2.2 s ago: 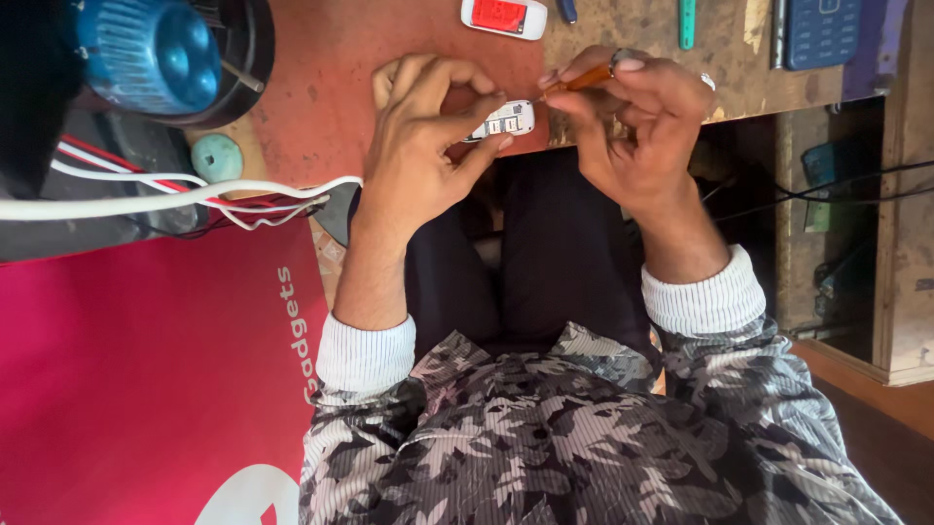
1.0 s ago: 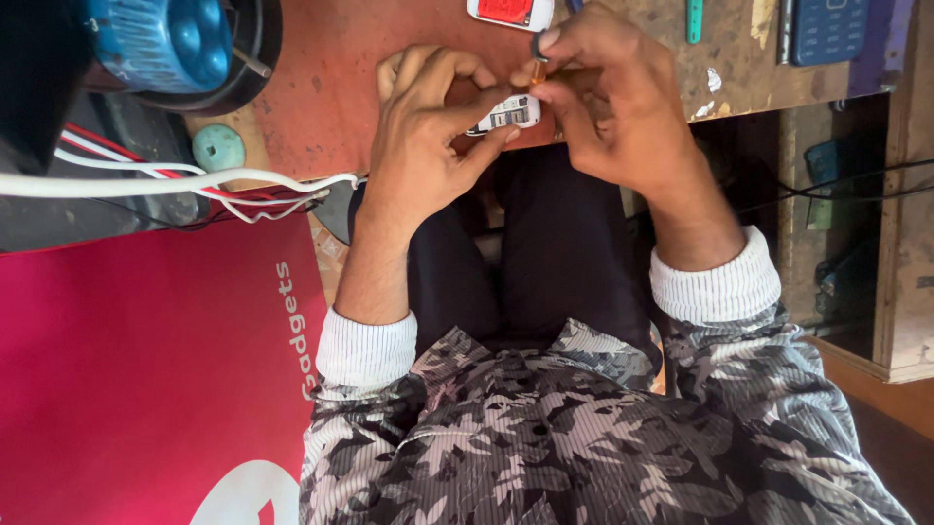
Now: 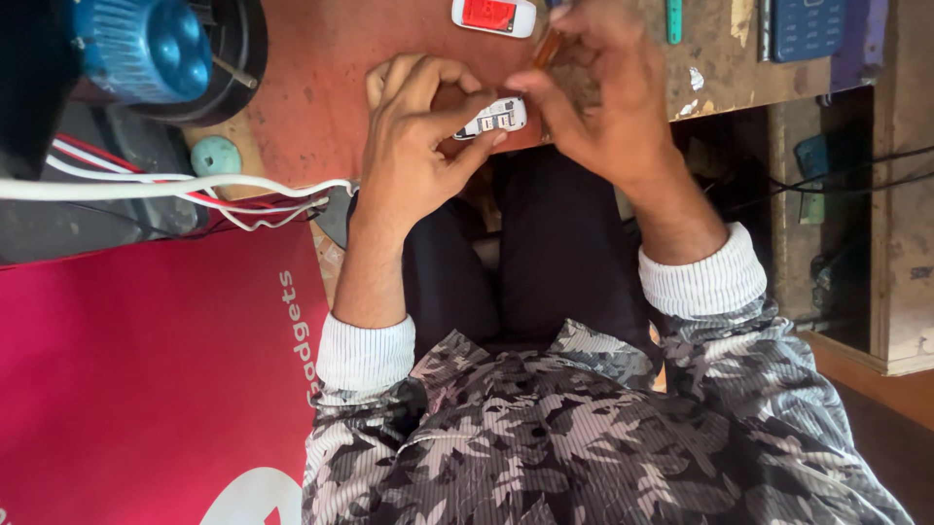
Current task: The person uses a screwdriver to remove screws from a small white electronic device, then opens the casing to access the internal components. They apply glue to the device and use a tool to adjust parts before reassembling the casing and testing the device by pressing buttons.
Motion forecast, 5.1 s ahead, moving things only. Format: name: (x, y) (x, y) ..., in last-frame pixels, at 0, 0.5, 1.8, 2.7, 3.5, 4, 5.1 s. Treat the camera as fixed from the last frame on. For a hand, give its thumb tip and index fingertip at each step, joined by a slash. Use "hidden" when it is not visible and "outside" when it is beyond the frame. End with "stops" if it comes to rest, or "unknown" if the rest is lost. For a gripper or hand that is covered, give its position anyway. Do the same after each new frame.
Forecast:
small white mini phone body: (493, 118) (486, 109) (486, 103) (447, 85) (449, 83) (452, 90) (467, 76)
orange precision screwdriver: (547, 48) (524, 68) outside (488, 76) (491, 79) (488, 98) (545, 0)
left hand: (501, 138)/(489, 106) (493, 127)/(491, 87) (508, 116)/(499, 79) (453, 82)/(456, 53) (454, 81)/(457, 52) (461, 82)/(464, 63) (478, 84)/(475, 37)
right hand: (520, 75)/(562, 13) (533, 89)/(543, 46) (573, 18)/outside (496, 75)/(487, 56) (495, 70)/(493, 53) (503, 83)/(493, 65) (550, 9)/outside

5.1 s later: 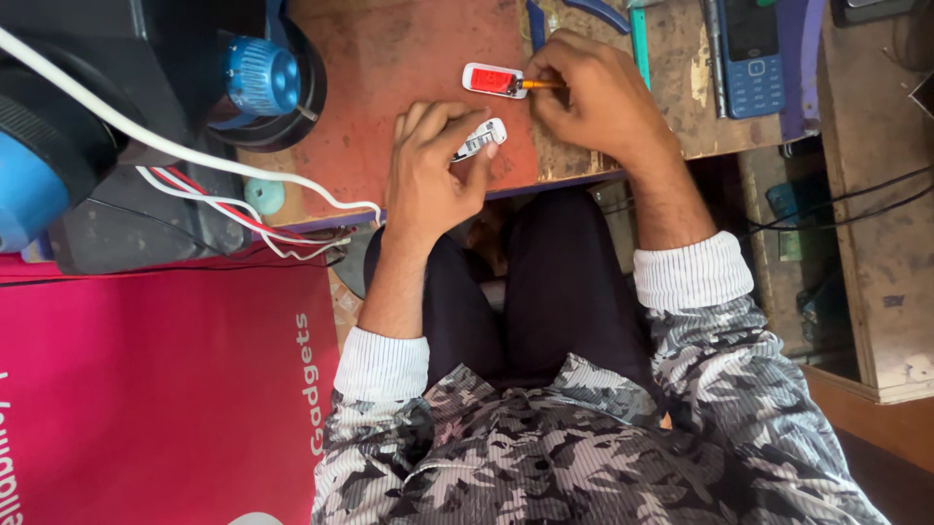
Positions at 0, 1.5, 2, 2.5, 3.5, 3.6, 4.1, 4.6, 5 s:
orange precision screwdriver: (541, 85) (509, 114) (510, 125) (521, 98) (545, 89) (549, 83) (539, 36) (551, 28) (560, 91)
left hand: (488, 146)/(486, 111) (494, 154)/(489, 117) (494, 153)/(488, 112) (493, 155)/(488, 112) (491, 153)/(485, 111) (491, 153)/(483, 111) (468, 171)/(479, 117) (471, 182)/(487, 127) (506, 187)/(478, 103)
right hand: (546, 91)/(542, 72) (508, 129)/(505, 90) (517, 142)/(514, 104) (512, 118)/(526, 73) (540, 106)/(575, 59) (544, 99)/(586, 47) (531, 63)/(534, 41) (543, 34)/outside (542, 110)/(580, 43)

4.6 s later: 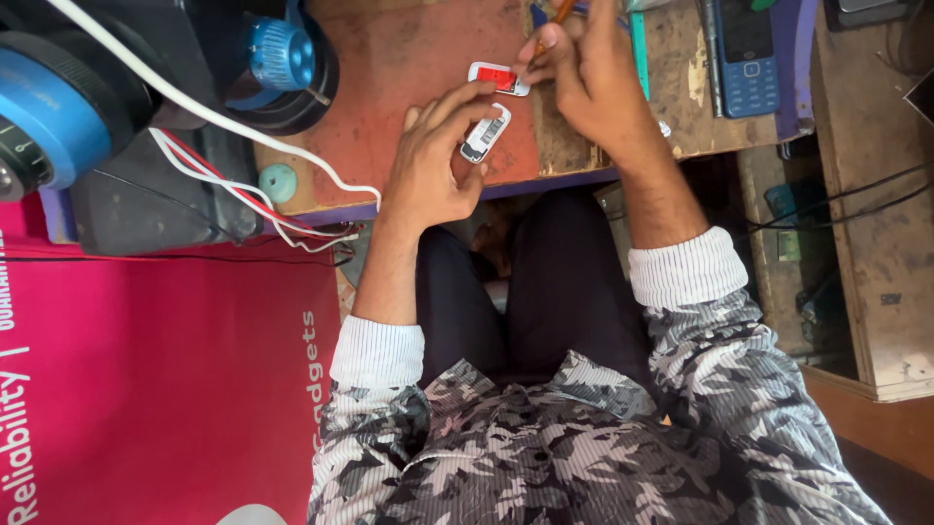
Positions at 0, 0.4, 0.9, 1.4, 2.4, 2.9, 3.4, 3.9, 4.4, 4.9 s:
orange precision screwdriver: (556, 22) (564, 82) (562, 104) (554, 101) (551, 104) (554, 106) (544, 102) (539, 104) (522, 96) (514, 98)
left hand: (477, 170)/(493, 116) (511, 177)/(486, 95) (495, 161)/(498, 126) (502, 162)/(498, 129) stops
right hand: (549, 27)/outside (546, 101)/(584, 35) (542, 127)/(588, 83) (540, 117)/(579, 73) (545, 115)/(577, 80) (543, 123)/(580, 87) (536, 119)/(567, 84) (529, 121)/(556, 84) (519, 112)/(527, 73) (521, 114)/(520, 83)

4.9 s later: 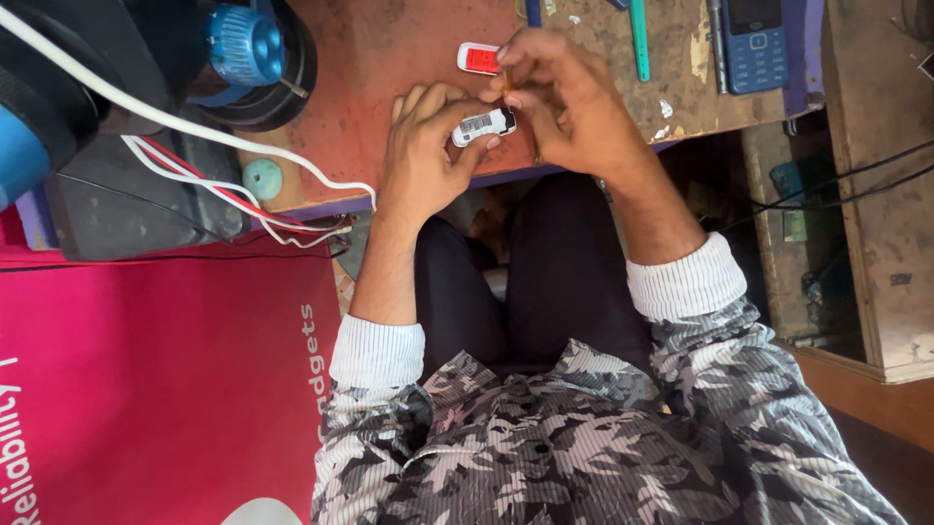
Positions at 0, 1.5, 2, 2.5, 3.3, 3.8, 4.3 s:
small white mini phone body: (483, 127) (481, 129) (482, 128) (482, 129) (480, 120) (438, 92) (473, 96)
orange precision screwdriver: (506, 77) (523, 78) (520, 77) (559, 35) (548, 29) (580, 26) (606, 49)
left hand: (497, 142)/(487, 110) (497, 142)/(484, 110) (498, 140)/(485, 110) (496, 143)/(485, 110) (493, 131)/(480, 102) (450, 109)/(433, 58) (478, 90)/(465, 45)
right hand: (515, 95)/(512, 61) (510, 106)/(538, 47) (521, 91)/(531, 37) (556, 55)/outside (561, 14)/(562, 8) (596, 56)/(600, 49) (505, 122)/(493, 88)

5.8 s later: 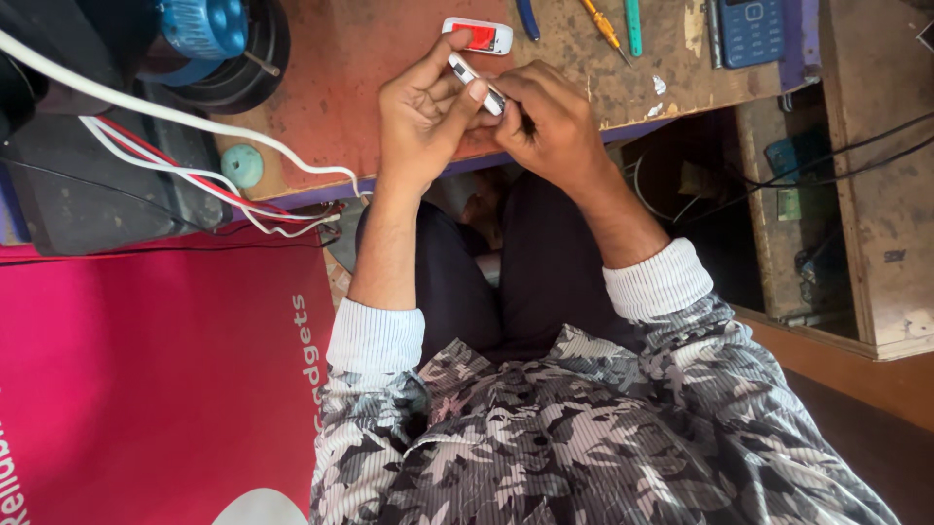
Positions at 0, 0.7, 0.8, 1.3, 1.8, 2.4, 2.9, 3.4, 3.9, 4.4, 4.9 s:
small white mini phone body: (476, 83) (475, 89) (476, 91) (476, 86) (480, 89) (471, 87) (469, 82) (493, 98) (521, 130) (523, 132) (527, 138)
white phone front casing with screen window: (482, 80) (483, 88) (484, 89) (487, 87) (488, 78) (585, 18) (591, 46) (601, 53) stops
left hand: (481, 86)/(466, 28) (472, 85)/(474, 38) (475, 86)/(477, 38) (481, 93)/(471, 29) (489, 102)/(462, 31) (467, 94)/(467, 27) (457, 77)/(453, 29) (482, 117)/(463, 85) (521, 163)/(508, 121) (524, 167)/(509, 124) (527, 170)/(515, 126)
right hand: (502, 101)/(496, 78) (504, 120)/(487, 80) (503, 120)/(486, 82) (505, 112)/(494, 79) (495, 77)/(476, 46) (598, 13)/(599, 9) (581, 44)/(587, 21) (521, 102)/(524, 68) (543, 130)/(553, 102) (534, 147)/(541, 131) (538, 155)/(540, 140)

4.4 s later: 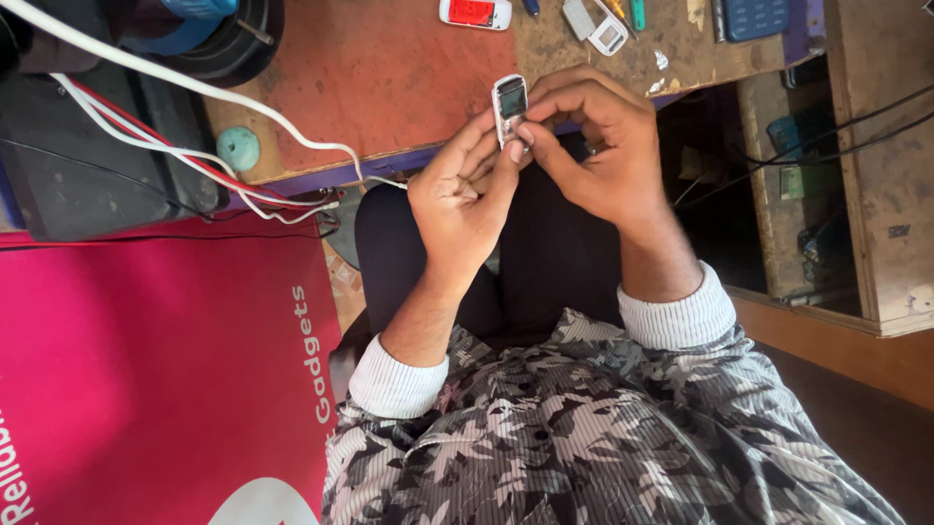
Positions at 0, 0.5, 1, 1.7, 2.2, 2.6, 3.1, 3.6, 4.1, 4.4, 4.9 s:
left hand: (514, 149)/(498, 104) (518, 152)/(504, 106) (521, 152)/(505, 105) (520, 151)/(502, 103) (520, 144)/(503, 100) (517, 143)/(504, 99) (512, 134)/(499, 92) (498, 114)/(500, 95) (504, 124)/(506, 93) (502, 121)/(497, 85) (493, 128)/(496, 84)

